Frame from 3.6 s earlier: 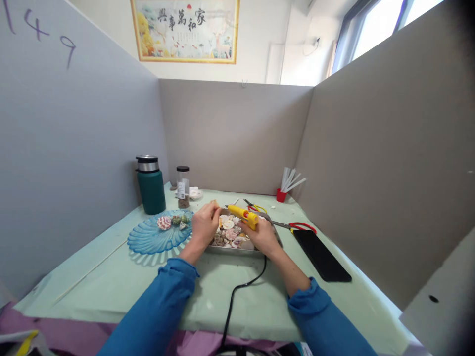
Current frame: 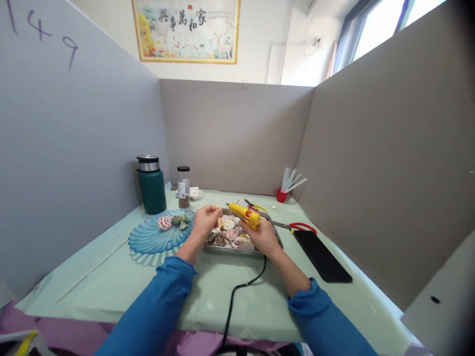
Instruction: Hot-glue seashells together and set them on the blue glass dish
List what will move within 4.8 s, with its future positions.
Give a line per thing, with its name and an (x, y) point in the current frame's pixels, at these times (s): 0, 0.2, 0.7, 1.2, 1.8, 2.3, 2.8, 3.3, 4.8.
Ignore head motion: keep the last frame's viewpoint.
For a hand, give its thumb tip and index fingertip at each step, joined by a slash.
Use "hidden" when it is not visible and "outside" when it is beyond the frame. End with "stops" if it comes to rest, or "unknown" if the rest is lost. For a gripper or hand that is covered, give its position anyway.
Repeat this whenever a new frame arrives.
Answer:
yellow hot glue gun: (246, 214) (249, 211) (246, 215) (251, 211) (258, 206) (254, 208) (261, 205) (259, 204) (254, 208)
cream scallop shell: (218, 211) (214, 209) (214, 207) (222, 213) (226, 216) (225, 216) (226, 217) (230, 220) (236, 223)
left hand: (221, 211)/(221, 214) (220, 210)/(221, 213) (221, 209)/(221, 213) (229, 213)/(228, 218) (233, 217)/(231, 220) (233, 217)/(230, 221) (232, 218)/(235, 213) (235, 220)/(233, 218) (239, 219)/(236, 224)

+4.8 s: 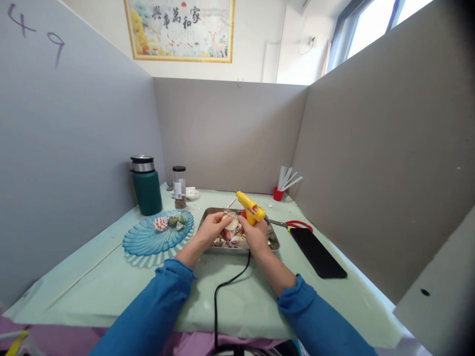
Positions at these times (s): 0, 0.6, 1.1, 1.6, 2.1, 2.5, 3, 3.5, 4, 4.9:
yellow hot glue gun: (250, 207) (249, 206) (251, 205) (234, 227) (238, 231) stops
cream scallop shell: (232, 222) (232, 222) (222, 215) (224, 217) (232, 221) (232, 220) (231, 221) (229, 221) (218, 214) (221, 216)
left hand: (235, 218)/(232, 224) (235, 217)/(232, 223) (227, 211)/(224, 218) (228, 212)/(226, 218) (234, 217)/(235, 219) (230, 213)/(232, 212) (229, 212)/(231, 215) (229, 213)/(231, 214) (217, 204)/(217, 206) (219, 206)/(220, 207)
right hand: (241, 216)/(241, 213) (239, 216)/(241, 214) (242, 213)/(243, 216) (238, 228)/(242, 225) (240, 216)/(239, 221) (242, 215)/(240, 220) (241, 216)/(239, 220) (241, 216)/(238, 222) (281, 197)/(281, 176) (224, 240)/(219, 234)

